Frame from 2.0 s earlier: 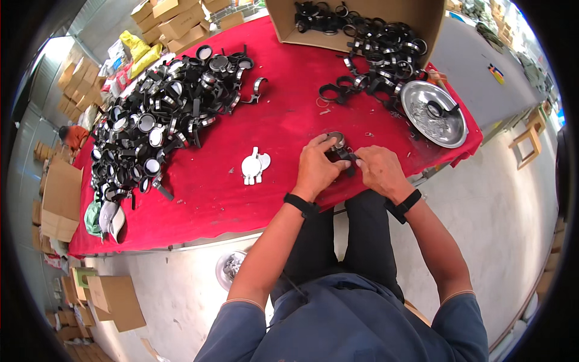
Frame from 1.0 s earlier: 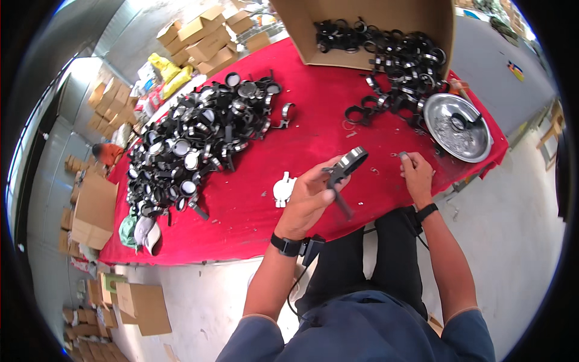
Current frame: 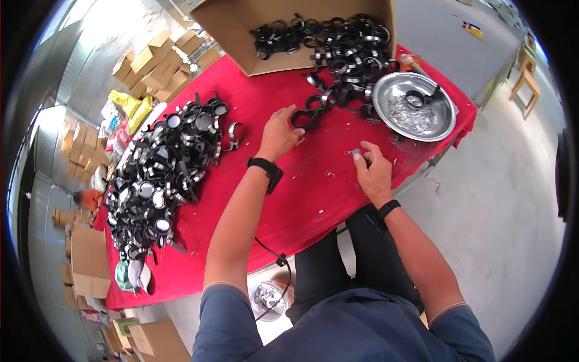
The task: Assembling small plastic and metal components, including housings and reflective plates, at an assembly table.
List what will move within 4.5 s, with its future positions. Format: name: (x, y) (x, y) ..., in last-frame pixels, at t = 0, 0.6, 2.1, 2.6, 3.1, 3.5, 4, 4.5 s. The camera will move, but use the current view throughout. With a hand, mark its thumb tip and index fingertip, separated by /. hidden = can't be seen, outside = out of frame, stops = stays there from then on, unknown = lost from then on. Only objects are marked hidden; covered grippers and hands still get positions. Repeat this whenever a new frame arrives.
black ring housing with steel band and handle: (301, 119) (319, 103) (311, 177) (306, 171) (311, 168) (309, 170) (304, 173) (304, 173)
round reflective metal plate with tab: hidden hidden (251, 205) (249, 209) (250, 209) (234, 216) (254, 203) (319, 187)
curved black plastic handle piece: (357, 155) (365, 155) (372, 151) stops
left hand: (301, 125)/(294, 105) (298, 93)/(300, 87) (256, 214)/(245, 209) (251, 219)/(243, 213) (245, 222)/(240, 210) (235, 221)/(236, 218) (260, 209)/(261, 200) (305, 198)/(302, 180)
right hand: (359, 155)/(364, 145) (357, 157)/(366, 141) (316, 190)/(329, 185) (314, 186)/(325, 181) (322, 183)/(330, 180) (322, 184)/(329, 179) (292, 210)/(288, 208) (344, 194)/(339, 186)

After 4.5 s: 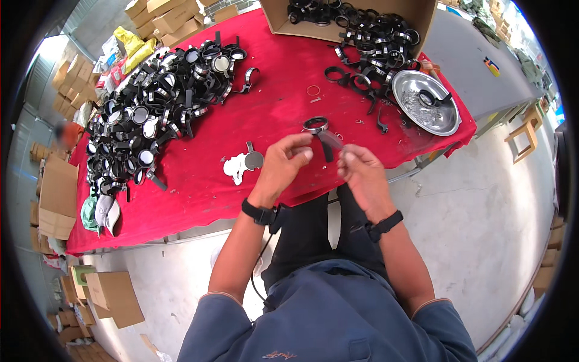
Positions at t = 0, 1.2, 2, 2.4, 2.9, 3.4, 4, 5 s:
black ring housing with steel band and handle: (316, 126) (314, 134) (321, 135) (321, 132) (315, 135) (322, 138) (352, 147) (323, 127)
round reflective metal plate with tab: (330, 140) (316, 130) (323, 132) (321, 131) (315, 135) (322, 138) (350, 145) (322, 123)
left hand: (309, 151)/(309, 135) (324, 138)/(314, 120) (326, 138)/(320, 124) (316, 151)/(313, 120) (303, 133)/(303, 123) (312, 136)/(312, 124) (346, 177)/(349, 118) (321, 161)/(312, 120)
right hand: (350, 155)/(346, 147) (331, 129)/(331, 124) (337, 132)/(340, 131) (328, 133)/(325, 130) (322, 139)/(326, 123) (332, 142)/(335, 127) (353, 159)/(330, 142) (321, 121)/(320, 128)

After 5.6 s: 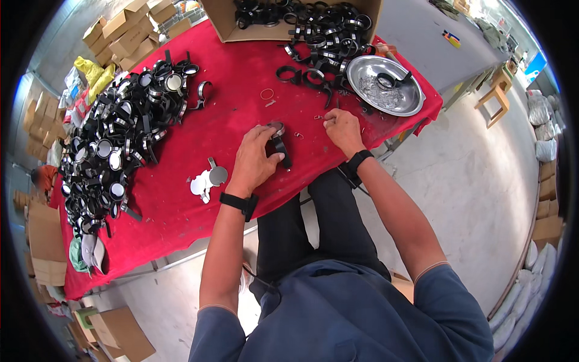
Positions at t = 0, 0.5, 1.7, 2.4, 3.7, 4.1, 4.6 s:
small metal hinge pin: hidden hidden hidden hidden hidden (387, 91) (307, 124)
left hand: (277, 156)/(273, 128) (280, 155)/(275, 127) (274, 136)/(276, 126) stops
right hand: (324, 121)/(325, 117) (323, 117)/(324, 114) (285, 133)/(280, 131) (288, 136)/(284, 131) (380, 100)/(383, 100) (391, 92)/(386, 90) (310, 121)/(308, 120)

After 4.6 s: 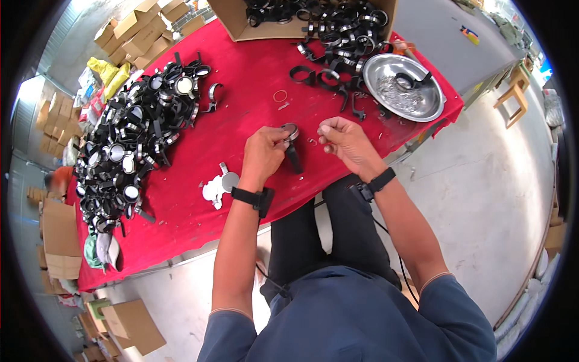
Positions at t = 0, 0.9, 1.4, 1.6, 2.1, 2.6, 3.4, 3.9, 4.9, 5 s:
curved black plastic handle piece: (357, 111) (357, 111) (357, 111) (357, 111) (357, 111) (357, 111) (347, 105) (321, 123) (303, 135) (302, 135)
small metal hinge pin: (319, 130) (289, 140) (289, 140) (290, 141) (289, 141) (292, 141) hidden hidden hidden hidden
left hand: (283, 145)/(286, 131) (280, 145)/(283, 132) (278, 145)/(281, 133) (278, 145)/(282, 132) (280, 145)/(284, 131) (281, 144)/(284, 131) (292, 152)/(287, 131) (302, 156)/(291, 130) (302, 145)/(296, 129) (303, 146)/(297, 128)
right hand: (323, 127)/(321, 126) (292, 136)/(290, 140) (292, 137)/(290, 143) (293, 139)/(292, 143) (292, 139)/(292, 142) (298, 145)/(297, 138) (350, 111)/(355, 104) (323, 135)/(326, 131) (301, 141)/(309, 133) (300, 141)/(307, 133)

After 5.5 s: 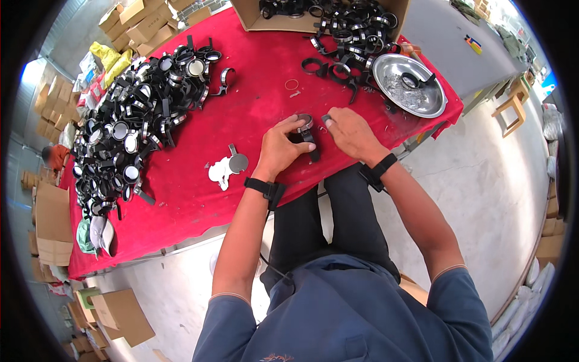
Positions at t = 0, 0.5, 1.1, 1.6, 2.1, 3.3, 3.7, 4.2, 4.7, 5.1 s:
black ring housing with steel band and handle: (303, 125) (305, 130) (308, 128) (297, 122) (299, 121) (300, 121) (304, 123) (303, 121) (294, 120) (167, 75)
round reflective metal plate with tab: (304, 120) (305, 123) (307, 122) (297, 118) (299, 117) (300, 118) (302, 116) (302, 116) (293, 116) (166, 72)
curved black plastic handle piece: (326, 119) (314, 129) (314, 129) (361, 108) (361, 108) (352, 106) (313, 116) (312, 121) (357, 104) (353, 104)
left hand: (312, 146)/(302, 120) (315, 149)/(307, 122) (309, 141)/(306, 123) (293, 133)/(295, 117) (296, 131)/(297, 117) (306, 145)/(300, 117) (316, 141)/(303, 114) (311, 133)/(302, 115) (304, 136)/(290, 110) (185, 74)/(165, 66)
right hand: (329, 121)/(333, 120) (317, 134)/(324, 129) (311, 134)/(321, 131) (315, 124)/(317, 124) (301, 125)/(301, 131) (355, 113)/(353, 104) (318, 123)/(318, 115) (309, 129)/(316, 120) (355, 107)/(356, 105) (358, 107)/(359, 106)

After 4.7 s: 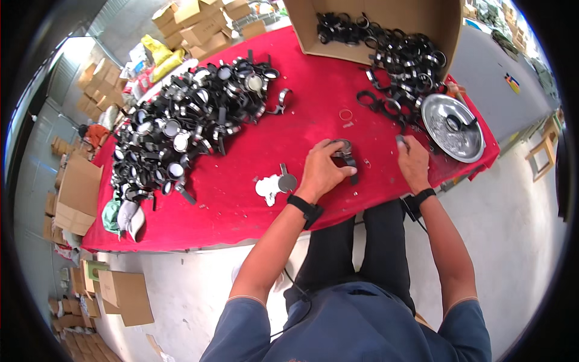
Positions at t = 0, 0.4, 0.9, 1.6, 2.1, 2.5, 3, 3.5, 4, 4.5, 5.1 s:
black ring housing with steel band and handle: (342, 149) (223, 86) hidden hidden hidden hidden hidden hidden hidden hidden hidden
black ring housing with steel band and handle: (366, 99) (366, 99) (377, 103) (353, 106) (325, 166) (326, 191) (350, 151) stops
round reflective metal plate with tab: (342, 146) (223, 83) hidden hidden hidden hidden hidden hidden hidden hidden hidden
round reflective metal plate with tab: (287, 183) (287, 183) (287, 183) (287, 183) (287, 183) (287, 183) (287, 180) (330, 183) (338, 187) (350, 147) (349, 149)
curved black plastic handle piece: (401, 140) (397, 140) (413, 143) (407, 143) (406, 139) stops
left hand: (349, 166)/(339, 139) (242, 88)/(222, 77) (371, 112)/(368, 92) (341, 97)/(340, 101) (323, 164)/(325, 163) (316, 190)/(325, 177) (289, 181)/(279, 174) (330, 185)/(330, 180) (342, 172)/(344, 169) (354, 156)/(344, 140) (355, 155)/(346, 143)
right hand: (399, 143)/(400, 141) (401, 143)/(402, 142) (411, 143)/(418, 136) (399, 148)/(411, 130) (400, 148)/(405, 142) (348, 197)/(346, 202) (358, 164)/(369, 157) (344, 187)/(343, 180) (359, 192)/(358, 183) (364, 147)/(365, 143) (366, 151)/(366, 146)

